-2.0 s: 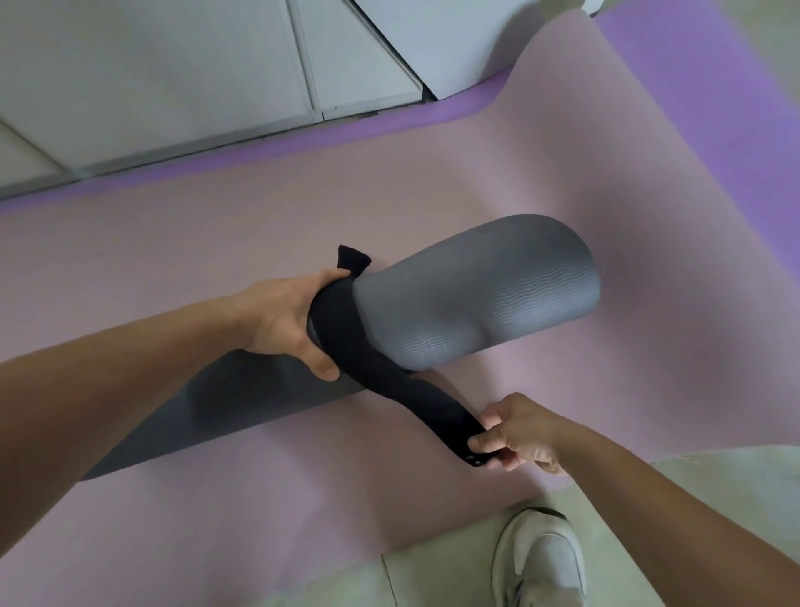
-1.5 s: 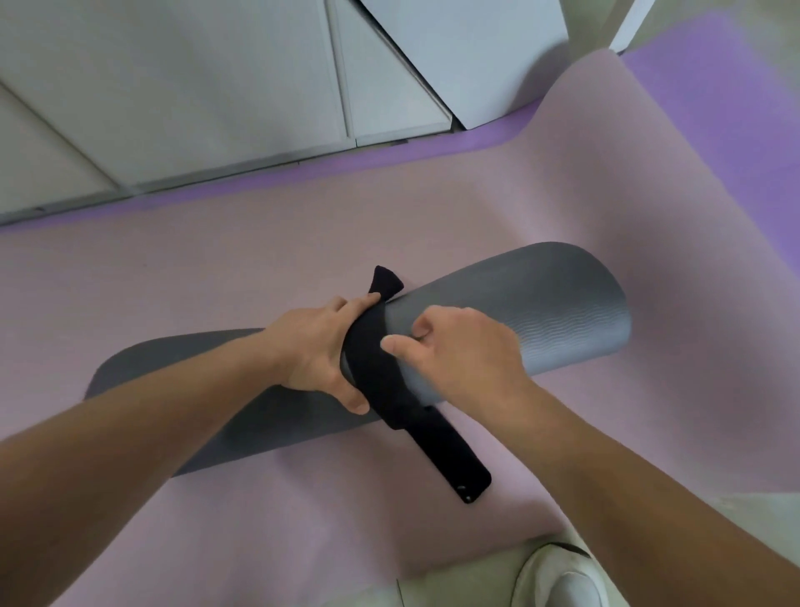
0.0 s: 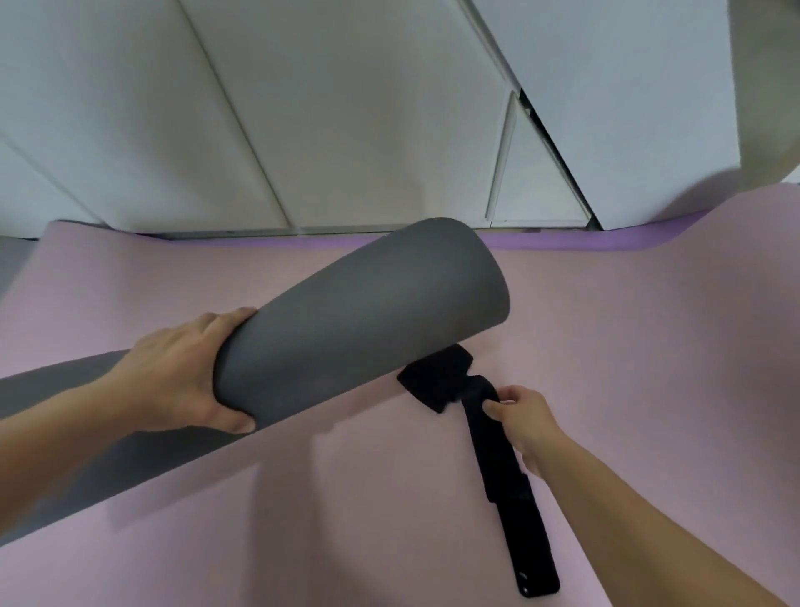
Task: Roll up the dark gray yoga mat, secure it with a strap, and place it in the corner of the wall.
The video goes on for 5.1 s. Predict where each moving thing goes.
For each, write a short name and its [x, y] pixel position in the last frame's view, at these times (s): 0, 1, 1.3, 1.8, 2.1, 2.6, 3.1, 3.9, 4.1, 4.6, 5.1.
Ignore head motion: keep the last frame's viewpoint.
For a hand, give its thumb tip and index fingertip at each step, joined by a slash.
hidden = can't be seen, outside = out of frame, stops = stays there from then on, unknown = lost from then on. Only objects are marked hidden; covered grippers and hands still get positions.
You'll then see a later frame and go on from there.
dark gray rolled yoga mat: [238, 382] [469, 426] [469, 432] [434, 373] [433, 347] [433, 345] [430, 361] [434, 367] [434, 367] [434, 367] [437, 381]
black strap: [492, 451] [516, 492] [516, 492] [469, 430] [468, 410] [467, 416] [448, 378] [460, 342] [463, 345] [465, 338] [470, 357]
left hand: [257, 434]/[260, 312] [499, 476]/[481, 354] [492, 480]/[481, 364] [442, 419]/[450, 316] [438, 394]/[447, 298] [439, 396]/[445, 300] [457, 423]/[451, 314] [416, 305]/[393, 292] [434, 302]/[406, 292] [438, 260]/[436, 256] [445, 352]/[439, 346]
right hand: [487, 405]/[485, 403] [629, 328]/[601, 354] [466, 333]/[445, 302] [451, 266]/[447, 251] [506, 362]/[508, 368] [484, 482]/[503, 495] [476, 366]/[449, 351] [443, 309]/[448, 316] [458, 294]/[468, 328] [452, 313]/[451, 315] [472, 337]/[465, 332]

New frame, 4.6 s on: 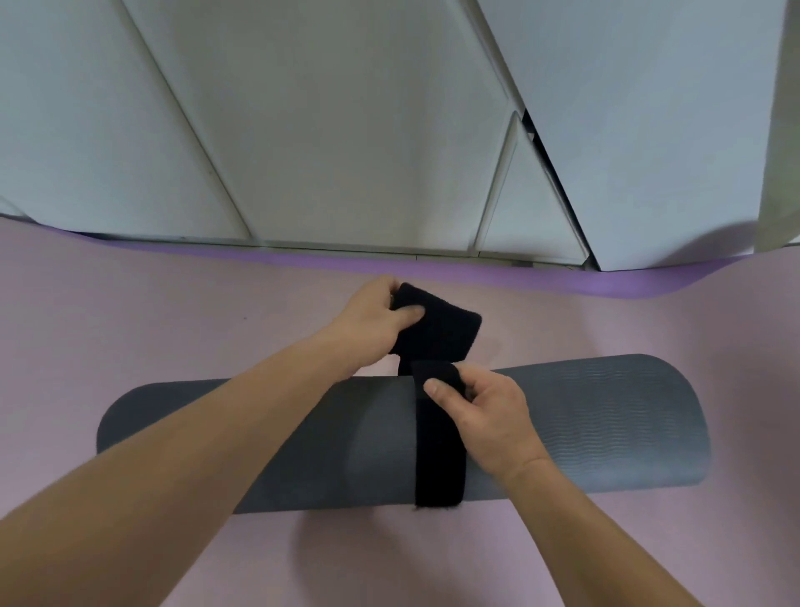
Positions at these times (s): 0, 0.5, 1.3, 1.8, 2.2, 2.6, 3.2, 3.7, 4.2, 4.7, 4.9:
dark gray rolled yoga mat: [402, 438] [402, 454] [389, 467] [390, 510] [391, 538] [399, 538] [404, 546] [398, 521] [396, 515] [383, 512] [393, 506]
black strap: [438, 413] [441, 446] [437, 496] [436, 568] [433, 555] [442, 560] [436, 570] [433, 549] [436, 548] [432, 536] [427, 528]
left hand: [413, 307]/[412, 302] [413, 428]/[405, 423] [429, 512]/[446, 467] [406, 573]/[433, 510] outside/[408, 552] outside/[415, 532] outside/[425, 475] outside/[452, 456] outside/[440, 440] [383, 606]/[430, 443] [378, 600]/[413, 422]
right hand: [425, 379]/[424, 377] [446, 415]/[438, 408] [431, 593]/[401, 590] [440, 532]/[424, 543] [419, 440]/[419, 446] [417, 452]/[437, 440] [418, 451]/[428, 480] [459, 528]/[500, 552] [481, 547]/[513, 553] [658, 533]/[691, 519] [690, 510]/[733, 488]

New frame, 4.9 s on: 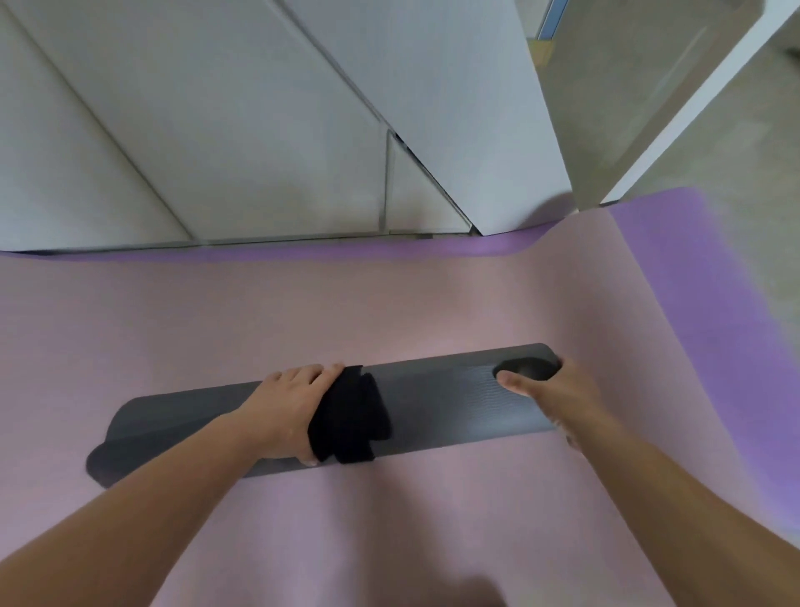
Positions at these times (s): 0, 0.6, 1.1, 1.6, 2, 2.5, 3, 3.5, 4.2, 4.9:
dark gray rolled yoga mat: [335, 417] outside hidden hidden hidden hidden hidden hidden hidden hidden
left hand: [327, 462]/[340, 360] outside unknown
right hand: [494, 377]/[527, 364] outside unknown

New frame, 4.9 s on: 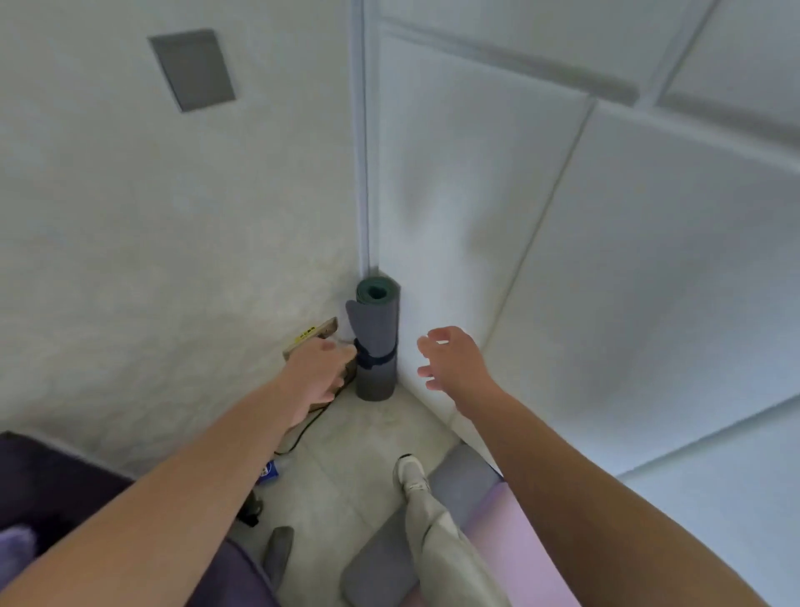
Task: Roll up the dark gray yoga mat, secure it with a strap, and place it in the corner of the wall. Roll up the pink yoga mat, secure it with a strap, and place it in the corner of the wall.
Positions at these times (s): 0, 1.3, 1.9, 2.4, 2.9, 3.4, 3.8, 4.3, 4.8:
pink yoga mat: [515, 557] [515, 557] [515, 557] [515, 557] outside outside hidden hidden hidden

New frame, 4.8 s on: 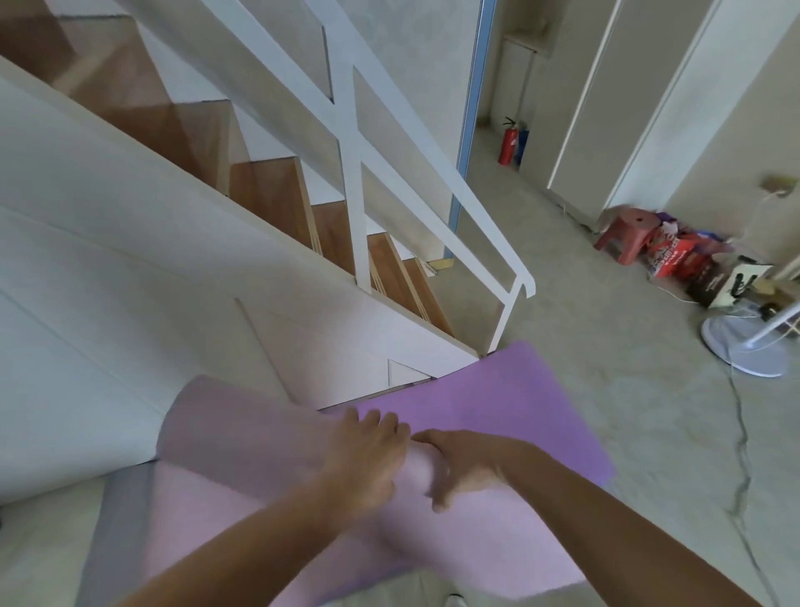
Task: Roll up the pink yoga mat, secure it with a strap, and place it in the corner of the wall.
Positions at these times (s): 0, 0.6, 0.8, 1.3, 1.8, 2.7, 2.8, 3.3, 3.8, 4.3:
pink yoga mat: [381, 501] [395, 462] [399, 455] [402, 455] [400, 485] [397, 481] [398, 488] [397, 476] [382, 450] [380, 415]
left hand: [377, 490]/[386, 446] [370, 475]/[379, 431] [371, 458]/[374, 423] [368, 434]/[381, 418] [412, 443]/[398, 428] [412, 445]/[410, 431] [423, 457]/[414, 439] [440, 453]/[429, 432] [434, 423]/[419, 398] [430, 377]/[415, 350]
right hand: [434, 511]/[412, 443] [440, 460]/[450, 417] [451, 466]/[461, 419] [459, 445]/[478, 416] [464, 443]/[475, 433] [455, 455]/[466, 421] [452, 449]/[466, 417] [452, 440]/[459, 408] [448, 415]/[450, 375] [452, 369]/[453, 332]

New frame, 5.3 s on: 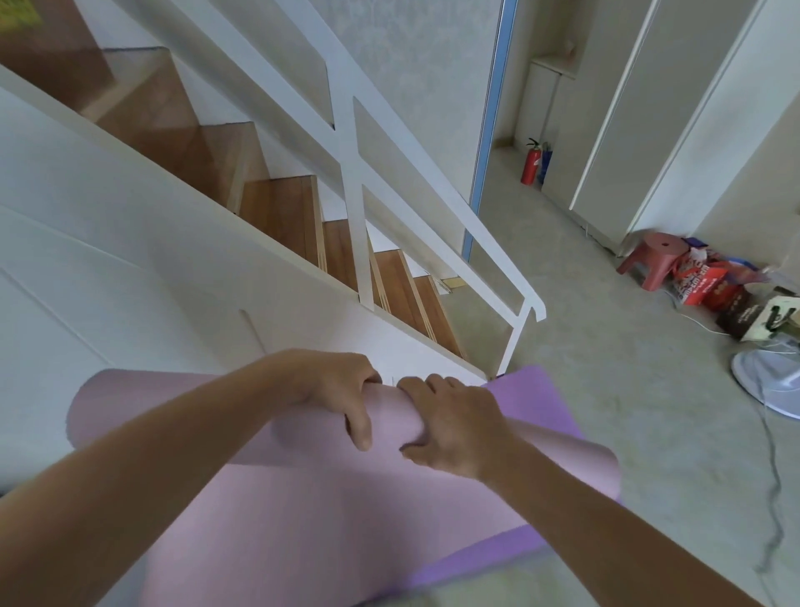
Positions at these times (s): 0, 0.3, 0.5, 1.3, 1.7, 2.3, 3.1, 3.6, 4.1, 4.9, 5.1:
pink yoga mat: [356, 463] [373, 459] [377, 471] [399, 455] [401, 450] [424, 454] [464, 392] [473, 412] [464, 407] [438, 454] [418, 472]
left hand: [369, 448]/[376, 414] [370, 437]/[380, 381] [383, 453]/[380, 418] [393, 445]/[410, 411] [398, 431]/[397, 390] [429, 439]/[418, 383] [463, 347]/[466, 296] [469, 369]/[471, 313] [454, 384]/[448, 325] [407, 462]/[408, 401] [398, 501]/[398, 447]
right hand: [402, 442]/[400, 379] [409, 449]/[411, 416] [419, 454]/[415, 382] [446, 435]/[440, 376] [455, 457]/[441, 362] [477, 428]/[473, 391] [514, 354]/[509, 321] [518, 373]/[514, 341] [509, 382]/[505, 347] [483, 457]/[466, 410] [460, 492]/[427, 408]

